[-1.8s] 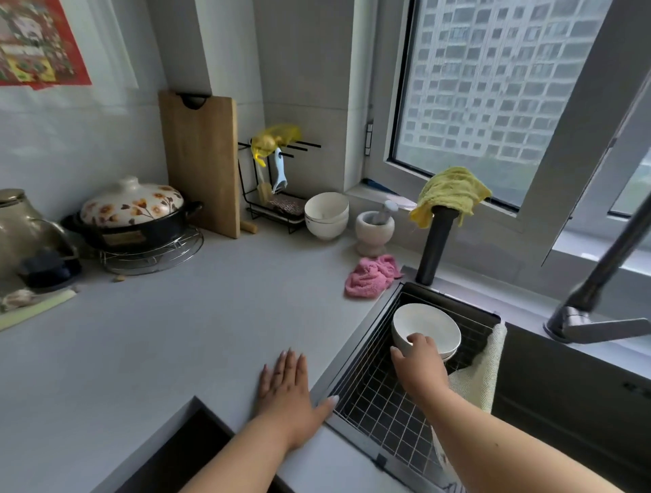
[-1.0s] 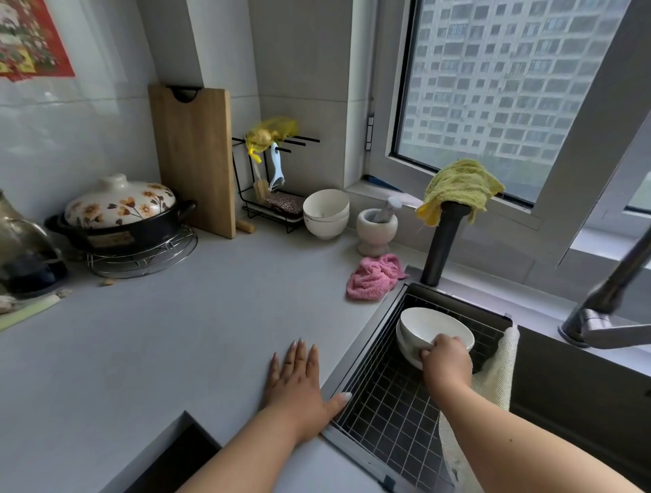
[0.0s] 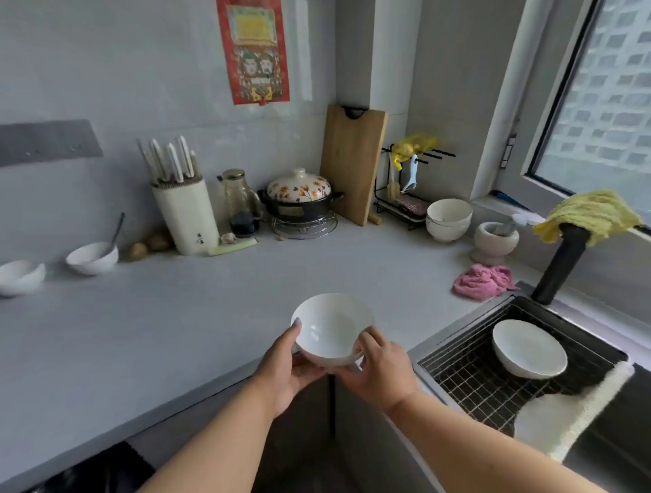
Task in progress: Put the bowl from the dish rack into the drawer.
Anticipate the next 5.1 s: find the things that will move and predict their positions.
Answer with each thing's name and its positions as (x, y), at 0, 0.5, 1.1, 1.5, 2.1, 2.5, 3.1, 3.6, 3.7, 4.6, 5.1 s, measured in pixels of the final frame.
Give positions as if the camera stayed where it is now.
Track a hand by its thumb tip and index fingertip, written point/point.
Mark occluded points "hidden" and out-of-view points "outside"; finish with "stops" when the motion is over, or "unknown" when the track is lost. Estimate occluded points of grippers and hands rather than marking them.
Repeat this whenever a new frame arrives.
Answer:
white ceramic bowl: (332, 328) (135, 402) outside outside outside outside outside outside outside stops
left hand: (302, 322)/(316, 331) (117, 415)/(128, 415) outside outside unknown
right hand: (326, 371)/(353, 345) (175, 387)/(192, 365) outside outside outside outside outside outside outside outside outside/(25, 481)

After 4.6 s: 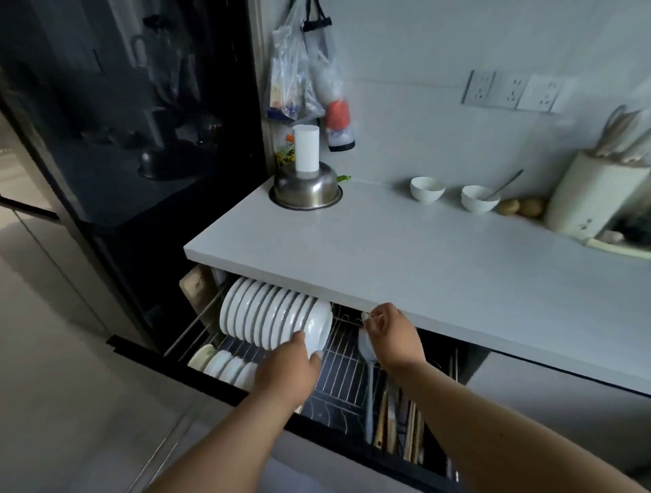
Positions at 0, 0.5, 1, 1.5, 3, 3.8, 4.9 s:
left hand: (318, 342)/(303, 327) (467, 347)/(447, 333) outside outside outside outside outside
right hand: (365, 312)/(372, 317) (552, 344)/(553, 350) outside outside outside outside outside

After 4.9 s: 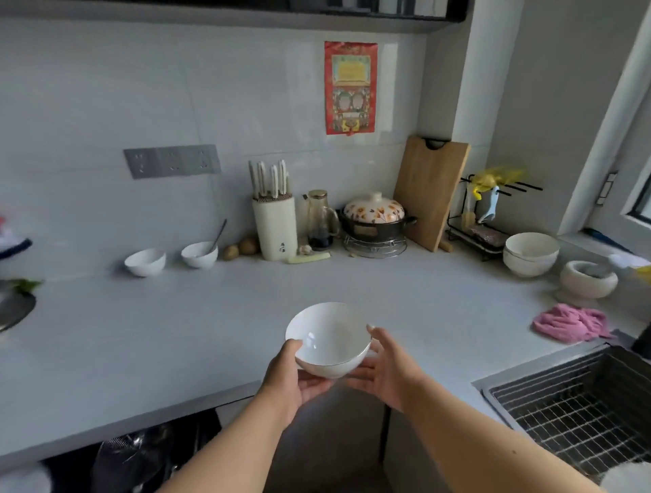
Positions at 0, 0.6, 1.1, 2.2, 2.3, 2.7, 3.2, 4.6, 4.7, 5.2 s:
white ceramic bowl: (329, 340) (92, 437) outside outside outside outside outside outside stops
left hand: (303, 344)/(309, 348) (51, 451)/(67, 453) outside outside outside outside outside outside outside outside
right hand: (363, 328)/(346, 344) (155, 403)/(148, 422) outside outside outside outside outside outside outside outside

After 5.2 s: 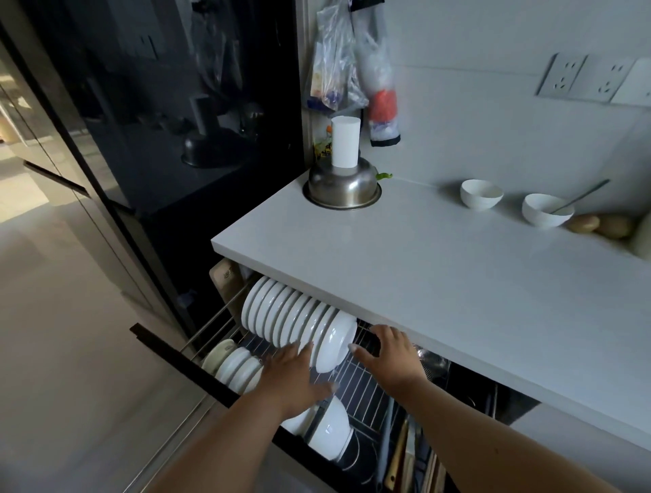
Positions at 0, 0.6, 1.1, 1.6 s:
black drawer with wire dish racks: (334, 386) (334, 386) (328, 390) (341, 354)
left hand: (338, 380)/(311, 333) (301, 475)/(330, 382) (306, 430)/(330, 355) (331, 372)/(354, 313)
right hand: (351, 341)/(373, 324) (334, 379)/(358, 358) (353, 365)/(375, 348) (396, 349)/(420, 324)

